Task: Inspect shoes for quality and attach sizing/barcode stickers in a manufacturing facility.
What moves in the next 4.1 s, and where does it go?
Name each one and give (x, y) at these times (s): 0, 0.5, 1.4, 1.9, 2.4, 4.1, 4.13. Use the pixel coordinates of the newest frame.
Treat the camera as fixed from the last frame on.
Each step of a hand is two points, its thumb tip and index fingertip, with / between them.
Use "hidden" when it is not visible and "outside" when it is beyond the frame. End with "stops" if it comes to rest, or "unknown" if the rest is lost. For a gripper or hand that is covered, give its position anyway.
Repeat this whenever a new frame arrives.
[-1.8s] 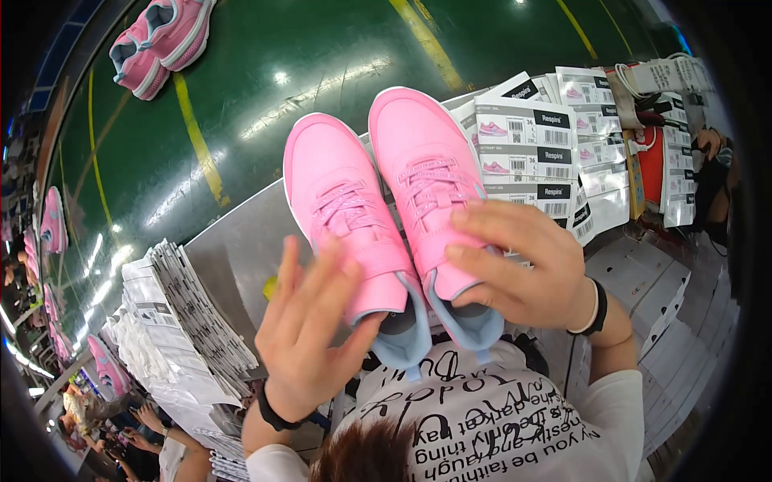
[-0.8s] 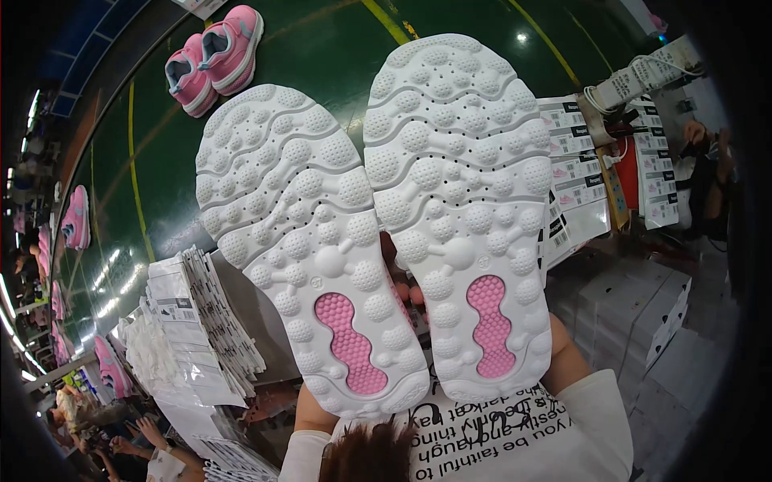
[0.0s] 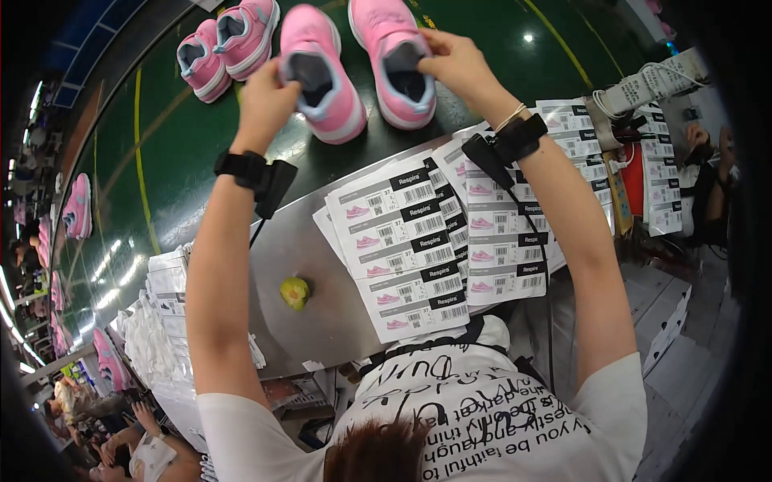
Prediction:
pink sneaker: (321, 75) (424, 54) stops
pink sneaker: (393, 58) (500, 53) stops
pink sneaker: (203, 63) (203, 63) (203, 63) (203, 63) (203, 63) (360, 210) (357, 209)
pink sneaker: (247, 36) (247, 36) (247, 36) (247, 36) (247, 36) (426, 191) (425, 191)
barcode sticker: (392, 225) (392, 225) (392, 225) (391, 229) (480, 144) (521, 13) (521, 13)
left hand: (293, 86)/(286, 78) (412, 314)/(399, 266) (393, 300)/(403, 268) (397, 301)/(403, 267) (390, 327)/(388, 285) (375, 240)/(360, 216) (374, 229)/(357, 206)
right hand: (425, 60)/(417, 35) (492, 260)/(485, 236) (429, 206)/(432, 195) (426, 230)/(416, 213) (510, 118)/(527, 100) (447, 212)/(440, 185) (441, 194)/(435, 168)

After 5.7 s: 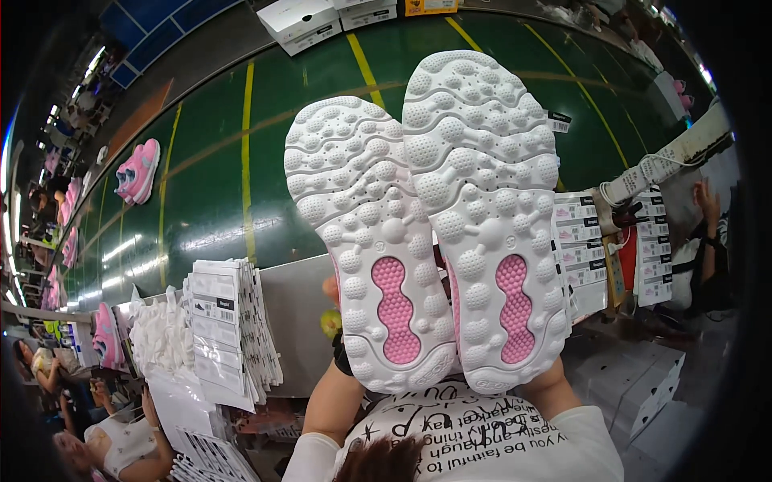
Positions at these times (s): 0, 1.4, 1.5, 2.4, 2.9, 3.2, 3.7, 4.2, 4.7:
pink sneaker: (368, 241) (397, 160) stops
pink sneaker: (485, 223) (447, 143) stops
barcode sticker: hidden (405, 277) (406, 276) (434, 310) (467, 109) stops
bitten green fruit: (332, 323) (332, 323) (332, 323) (332, 323) (342, 329) (339, 340) hidden hidden hidden
left hand: (321, 290)/(380, 237) (415, 363)/(420, 322) (413, 360)/(416, 321) (393, 358)/(396, 324) (343, 347)/(330, 316) (350, 361)/(338, 326) outside unknown
right hand: (575, 270)/(503, 246) (439, 263)/(445, 265) (440, 263)/(446, 264) (493, 279)/(498, 274) (466, 110)/(499, 99) (482, 168)/(515, 124) (486, 350)/(505, 316) (503, 361)/(519, 342) (493, 371)/(505, 355)

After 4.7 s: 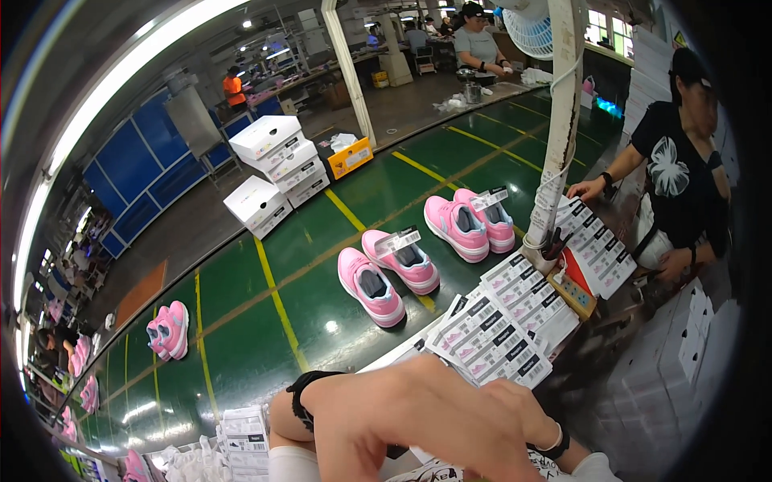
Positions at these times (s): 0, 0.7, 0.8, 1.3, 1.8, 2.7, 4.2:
bitten green fruit: hidden hidden hidden (668, 349) hidden hidden (464, 399)
left hand: outside (497, 435)/(623, 352) (489, 464)/(636, 385) (633, 385)/(680, 341) (587, 381)/(644, 319) (577, 396)/(638, 354) (466, 422)/(435, 385)
right hand: (475, 414)/(479, 399) (476, 417)/(480, 405) (481, 416)/(485, 405) (577, 427)/(577, 419) unknown

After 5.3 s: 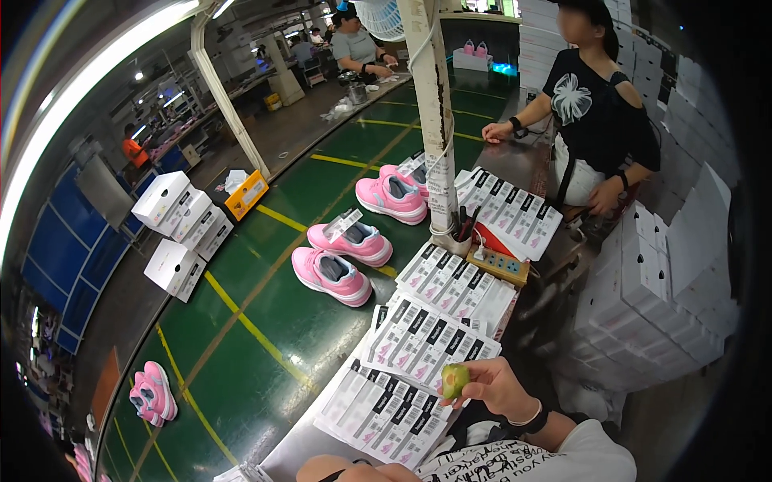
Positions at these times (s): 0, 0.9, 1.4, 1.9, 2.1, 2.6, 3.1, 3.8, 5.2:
bitten green fruit: (454, 382) (440, 392) (386, 420) outside hidden hidden hidden (419, 470) (433, 436)
left hand: outside (434, 444)/(441, 372) (344, 442)/(403, 378) outside outside outside outside (327, 477)/(457, 462) (439, 465)/(434, 413)
right hand: (468, 389)/(444, 380) (429, 429)/(435, 365) unknown

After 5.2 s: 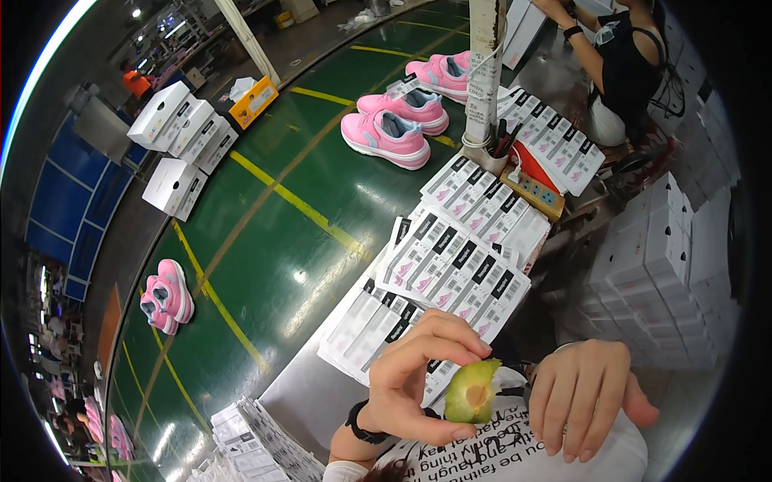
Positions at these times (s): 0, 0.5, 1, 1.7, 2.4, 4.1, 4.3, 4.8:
bitten green fruit: (472, 392) (390, 387) (412, 370) (384, 377) outside hidden hidden hidden
left hand: (473, 429)/(477, 363) (330, 420)/(407, 367) (404, 408)/(406, 338) (372, 412)/(383, 349) outside unknown
right hand: (662, 404)/(581, 455) (633, 386)/(556, 441) (622, 361)/(550, 408) (635, 461)/outside (672, 403)/(578, 462) (408, 365)/(411, 332) (407, 366)/(409, 333) (415, 365)/(418, 335)

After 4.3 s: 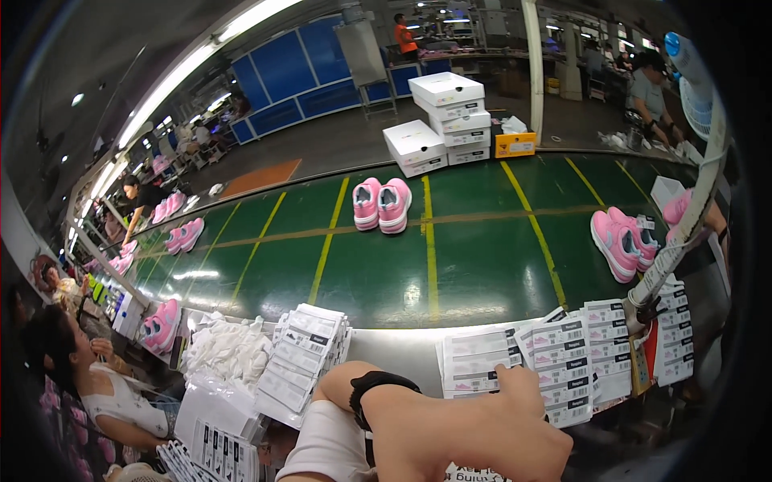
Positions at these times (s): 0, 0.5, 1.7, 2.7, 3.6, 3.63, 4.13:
pink sneaker: (367, 205) (367, 205) (402, 213) (464, 356) (476, 330) (476, 330) (471, 342)
pink sneaker: (394, 206) (394, 206) (411, 228) (506, 355) (514, 320) (514, 321) (509, 337)
left hand: outside (498, 209)/(484, 225) (404, 221)/(391, 218) (441, 397)/(442, 355) (480, 314)/(479, 306) (481, 313)/(479, 306) (476, 355)/(476, 331)
right hand: (479, 402)/(503, 382) (486, 404)/(508, 388) (490, 388)/(505, 369) (505, 402)/(531, 372) (511, 305)/(514, 312) (510, 305)/(514, 312) (505, 346)/(512, 333)

